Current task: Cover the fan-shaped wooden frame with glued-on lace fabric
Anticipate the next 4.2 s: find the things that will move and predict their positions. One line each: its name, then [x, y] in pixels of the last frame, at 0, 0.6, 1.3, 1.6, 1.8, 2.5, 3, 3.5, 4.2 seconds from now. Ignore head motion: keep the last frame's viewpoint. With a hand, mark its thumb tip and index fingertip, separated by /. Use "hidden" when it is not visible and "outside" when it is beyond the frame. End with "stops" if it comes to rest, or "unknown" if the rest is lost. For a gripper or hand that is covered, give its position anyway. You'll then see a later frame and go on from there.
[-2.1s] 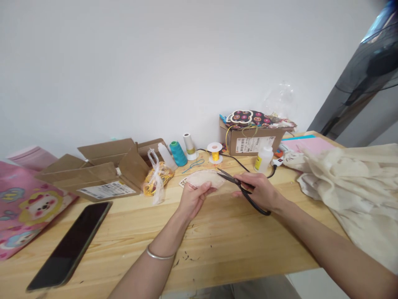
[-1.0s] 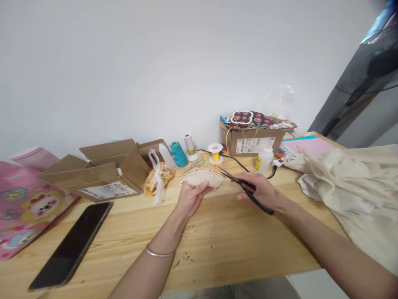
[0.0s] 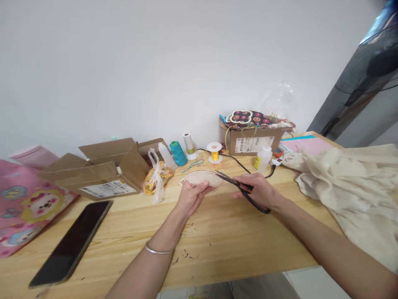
black-handled scissors: [242, 187] [242, 187] [227, 180] [224, 184] [222, 186] [223, 188] [224, 189] [233, 181] [224, 192]
fabric-covered fan-shaped frame: [204, 179] [203, 181] [190, 180] [191, 180] [194, 182] [194, 184] [195, 186] [196, 188] [200, 190]
left hand: [209, 182]/[207, 173] [209, 183]/[209, 176] [193, 183]/[195, 174] [194, 184]/[196, 173] [196, 185]/[199, 175] [197, 188]/[201, 177] [198, 190]/[202, 182] [199, 191]/[202, 184] [204, 193]/[208, 185]
right hand: [232, 196]/[230, 184] [234, 195]/[233, 184] [217, 186]/[217, 178] unknown

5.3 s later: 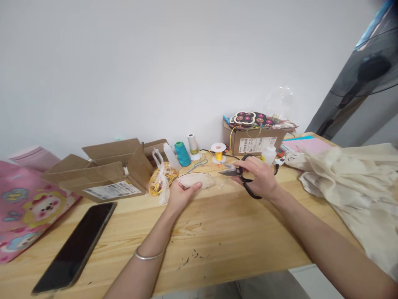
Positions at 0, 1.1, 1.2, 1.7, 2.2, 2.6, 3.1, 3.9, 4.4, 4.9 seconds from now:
black-handled scissors: [243, 174] [237, 185] [236, 184] [233, 182] [232, 183] [232, 185] [236, 181] [234, 187] [235, 184] [231, 187]
fabric-covered fan-shaped frame: [197, 181] [207, 188] [206, 187] [201, 180] [202, 182] [202, 182] [204, 184] [205, 186] stops
left hand: [203, 183]/[200, 177] [212, 191]/[209, 186] [211, 190]/[209, 184] [203, 181]/[201, 174] [205, 184]/[205, 176] [205, 184]/[204, 177] [207, 186]/[206, 178] [210, 189]/[210, 179] stops
right hand: [232, 177]/[232, 167] [224, 188]/[220, 178] [223, 187]/[220, 178] [222, 190]/[225, 179] [222, 189]/[225, 180] [222, 190]/[227, 185] [226, 190]/[228, 181] [225, 192]/[229, 188] [225, 192]/[225, 182] [223, 195]/[226, 186]

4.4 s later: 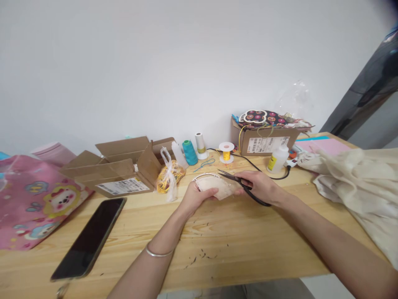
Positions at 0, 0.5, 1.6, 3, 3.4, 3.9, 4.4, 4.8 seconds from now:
black-handled scissors: [244, 184] [240, 187] [241, 189] [243, 183] [240, 185] [242, 183] [240, 183] [247, 176]
fabric-covered fan-shaped frame: [214, 185] [215, 188] [218, 192] [205, 176] [211, 182] [212, 182] [213, 184] [214, 186]
left hand: [218, 189]/[218, 179] [220, 191]/[220, 179] [223, 195]/[225, 182] [209, 180]/[206, 171] [215, 183]/[213, 175] [214, 184]/[214, 176] [218, 187]/[217, 179] [219, 189]/[217, 179]
right hand: [234, 192]/[233, 181] [232, 194]/[234, 185] [233, 200]/[232, 187] [231, 188]/[232, 176] [230, 192]/[231, 183] [232, 187]/[236, 183] [232, 190]/[231, 181] [234, 183]/[233, 175]

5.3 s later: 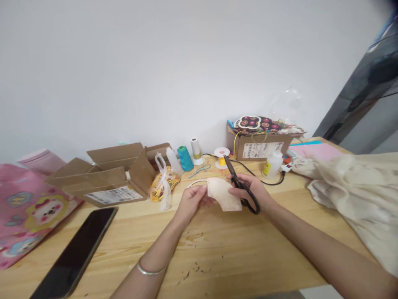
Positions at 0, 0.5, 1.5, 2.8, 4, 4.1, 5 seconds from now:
black-handled scissors: [238, 183] [235, 187] [236, 185] [236, 193] [239, 192] [239, 192] [239, 183]
fabric-covered fan-shaped frame: [224, 194] [219, 187] [214, 188] [204, 187] [203, 186] [203, 187] [207, 188]
left hand: [207, 187]/[212, 195] [213, 192]/[212, 191] [211, 192]/[210, 182] [204, 189]/[203, 183] [203, 189]/[202, 182] [204, 189]/[202, 183] [206, 189]/[206, 184]
right hand: [227, 192]/[226, 180] [227, 189]/[225, 180] [225, 195]/[225, 177] [228, 201]/[229, 188] [232, 201]/[233, 189] [231, 201]/[233, 190] [227, 191]/[226, 179]

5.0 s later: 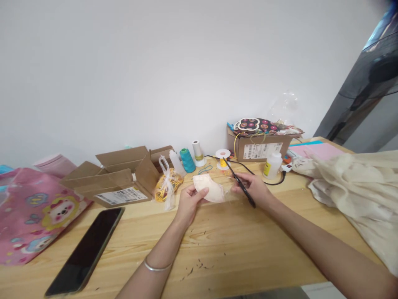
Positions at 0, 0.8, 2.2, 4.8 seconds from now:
black-handled scissors: [241, 183] [244, 180] [257, 187] [259, 187]
fabric-covered fan-shaped frame: [209, 188] [211, 191] [212, 203] [212, 203]
left hand: [209, 189]/[209, 184] [210, 191]/[208, 181] [201, 171]/[203, 183] outside/[305, 229]
right hand: [229, 190]/[227, 179] [235, 180]/[235, 170] [259, 192]/[254, 182] unknown

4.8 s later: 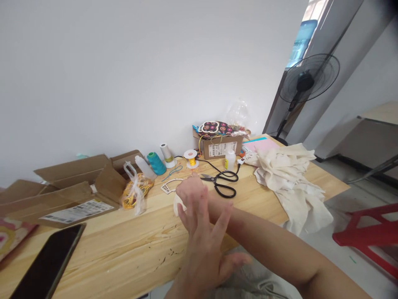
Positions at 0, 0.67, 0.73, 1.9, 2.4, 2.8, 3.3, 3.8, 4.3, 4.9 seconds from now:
left hand: [249, 261]/[233, 206] [174, 225]/[198, 191] [170, 217]/[197, 191] unknown

